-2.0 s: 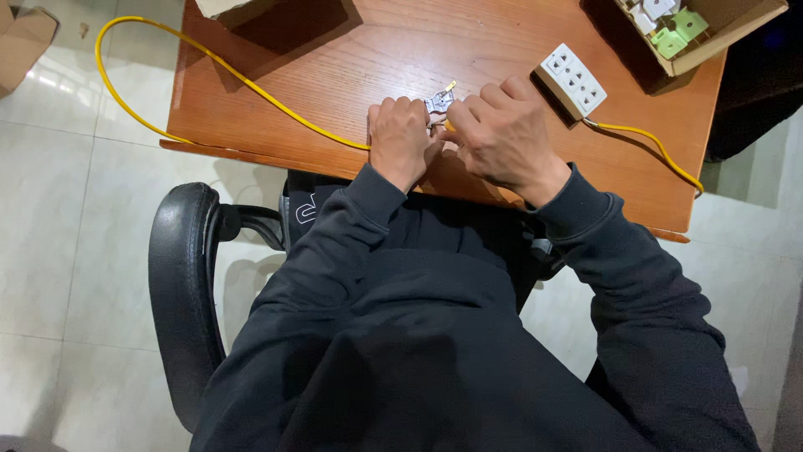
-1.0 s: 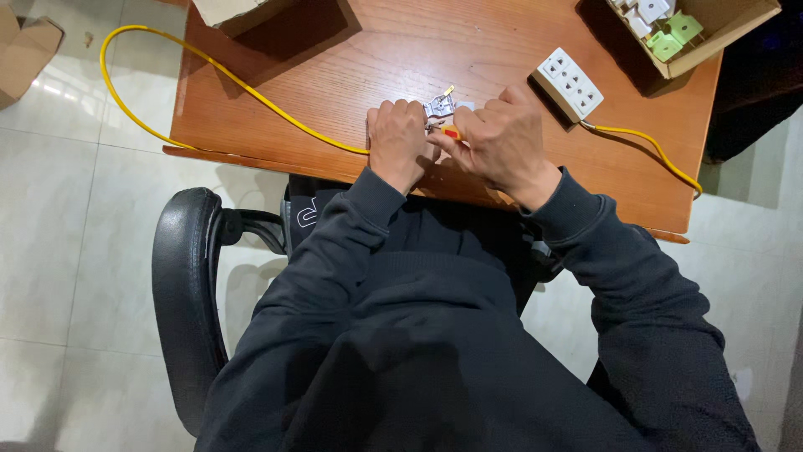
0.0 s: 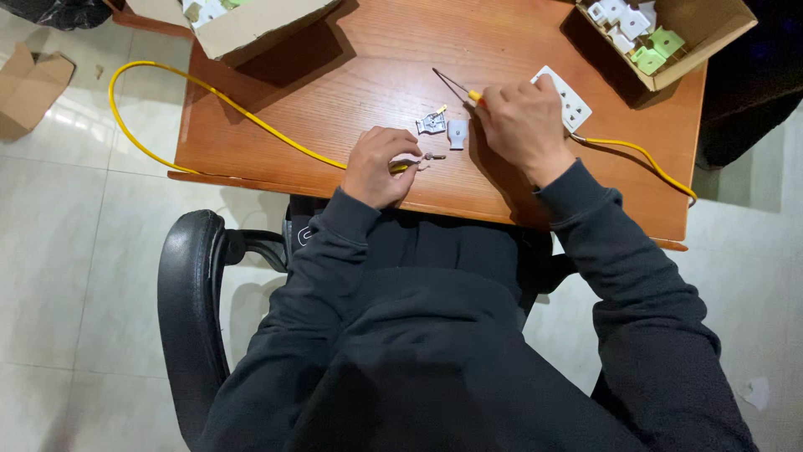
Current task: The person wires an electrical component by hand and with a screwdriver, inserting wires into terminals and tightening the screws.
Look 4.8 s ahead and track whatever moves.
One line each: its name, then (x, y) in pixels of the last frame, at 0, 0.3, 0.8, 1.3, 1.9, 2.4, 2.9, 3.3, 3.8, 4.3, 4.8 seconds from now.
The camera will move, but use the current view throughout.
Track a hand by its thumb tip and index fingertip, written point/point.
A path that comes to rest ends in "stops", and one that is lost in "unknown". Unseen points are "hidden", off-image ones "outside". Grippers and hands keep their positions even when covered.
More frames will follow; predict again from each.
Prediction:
red and yellow screwdriver: (472, 94) (463, 98) (459, 97) (459, 97) (459, 97) (459, 97) (459, 97) (459, 97) (459, 97) (466, 99) (497, 99)
brass plug prong with screw: (442, 109) (442, 109) (444, 119) (441, 131) (438, 147) (438, 142) (434, 143) (432, 146) (424, 147) (427, 138) (430, 135)
metal plug prong: (435, 157) (435, 159) (433, 152) (417, 166) (430, 159) hidden hidden hidden hidden (445, 155) (448, 153)
left hand: (414, 164)/(419, 155) (420, 168)/(421, 166) (421, 168)/(419, 167) (413, 148)/(412, 152) (427, 150)/(424, 147) (428, 150)/(425, 148) (429, 154)/(426, 139) (430, 150)/(431, 142) (425, 151)/(421, 134) (434, 149)/(428, 130) (431, 141)/(429, 131)
right hand: (477, 99)/(497, 108) (469, 98)/(484, 103) (454, 115)/(449, 114) (442, 118)/(450, 118) (446, 151)/(445, 139) (449, 140)/(442, 133) (443, 140)/(436, 140) (439, 146)/(434, 141) (427, 153)/(425, 151) (471, 115)/(477, 94) (515, 84)/(512, 88)

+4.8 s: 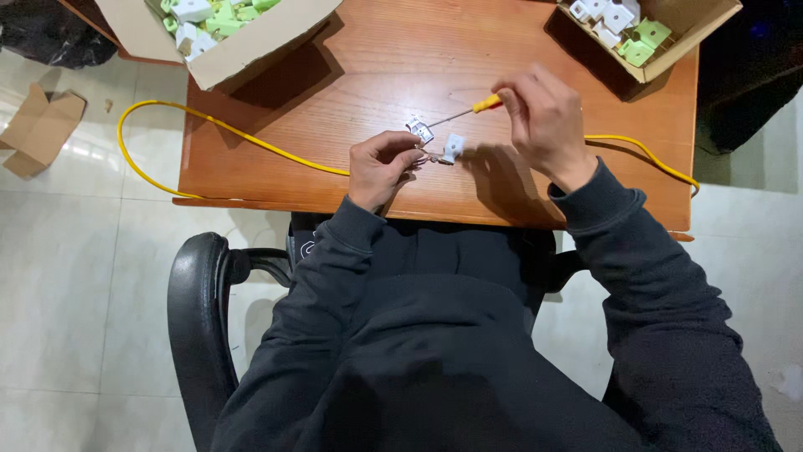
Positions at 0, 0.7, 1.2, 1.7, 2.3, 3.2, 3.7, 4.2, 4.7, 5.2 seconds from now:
red and yellow screwdriver: (478, 107) (475, 133) (475, 139) (469, 139) stops
left hand: (423, 150)/(421, 141) (425, 150)/(418, 136) (423, 152)/(415, 139) (413, 147)/(406, 138) (409, 142)/(400, 127) (416, 151)/(407, 134) (416, 153)/(407, 137) (415, 152)/(399, 119) (421, 153)/(408, 124) (422, 155)/(412, 126)
right hand: (499, 89)/(497, 92) (491, 116)/(489, 121) (479, 122)/(474, 133) (473, 127)/(466, 129) (473, 119)/(459, 114) (470, 128)/(462, 126) (465, 133)/(463, 113) (464, 138)/(460, 115) (473, 116)/(465, 128) (466, 138)/(462, 114)

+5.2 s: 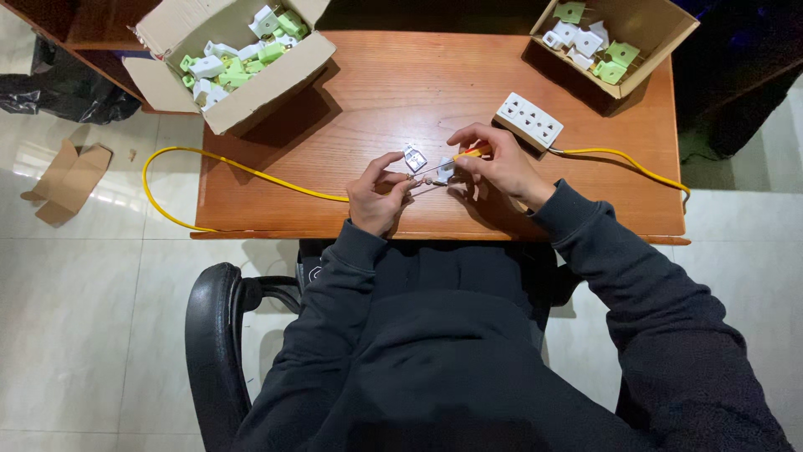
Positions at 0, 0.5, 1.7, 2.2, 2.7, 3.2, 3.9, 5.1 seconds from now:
red and yellow screwdriver: (457, 158) (456, 155) (463, 132) stops
brass plug prong with screw: (412, 177) (411, 177) (410, 178) (414, 185) (427, 178) (433, 188) stops
left hand: (416, 180)/(404, 153) (418, 180)/(406, 155) (416, 181)/(406, 160) (421, 188)/(410, 154) (411, 180)/(405, 154) (416, 188)/(414, 185) (422, 192)/(419, 193) (428, 192)/(421, 191)
right hand: (456, 161)/(450, 140) (461, 158)/(449, 137) (472, 134)/(472, 138) (410, 193)/(412, 182) (429, 182)/(427, 175) (439, 196)/(432, 193) stops

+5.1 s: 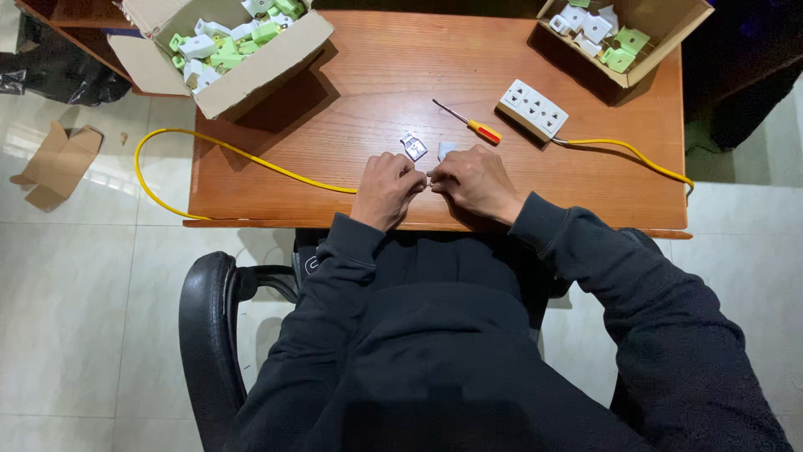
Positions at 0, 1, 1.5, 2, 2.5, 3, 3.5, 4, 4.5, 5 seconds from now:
left hand: (428, 183)/(420, 181) (427, 181)/(424, 180) (428, 180)/(427, 180) (423, 177)/(420, 176) (424, 176)/(414, 180) (424, 176)/(415, 180) (422, 176)/(417, 176) (426, 179)/(422, 179) (422, 174)/(420, 175) (416, 171)/(414, 174)

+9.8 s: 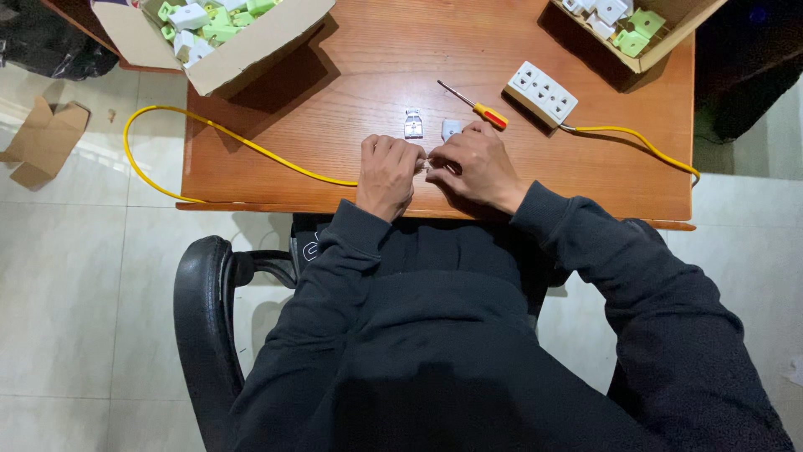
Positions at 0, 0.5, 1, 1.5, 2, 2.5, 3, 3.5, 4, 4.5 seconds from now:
brass plug prong with screw: (428, 167) (431, 162) (430, 161) (428, 162) (430, 166) (430, 166) (430, 165) (443, 173) (438, 175) (437, 175)
left hand: (424, 156)/(420, 156) (427, 164)/(425, 156) (430, 163)/(429, 160) (429, 166)/(421, 159) (427, 168)/(410, 171) (428, 167)/(409, 173) (430, 167)/(408, 178) (417, 172)/(414, 171) (424, 169)/(419, 169) (434, 170)/(426, 168)
right hand: (429, 171)/(433, 156) (436, 162)/(441, 159) (432, 163)/(433, 160) (425, 172)/(427, 158) (425, 170)/(426, 163) (422, 174)/(425, 162) (426, 167)/(425, 161) (444, 163)/(447, 170) stops

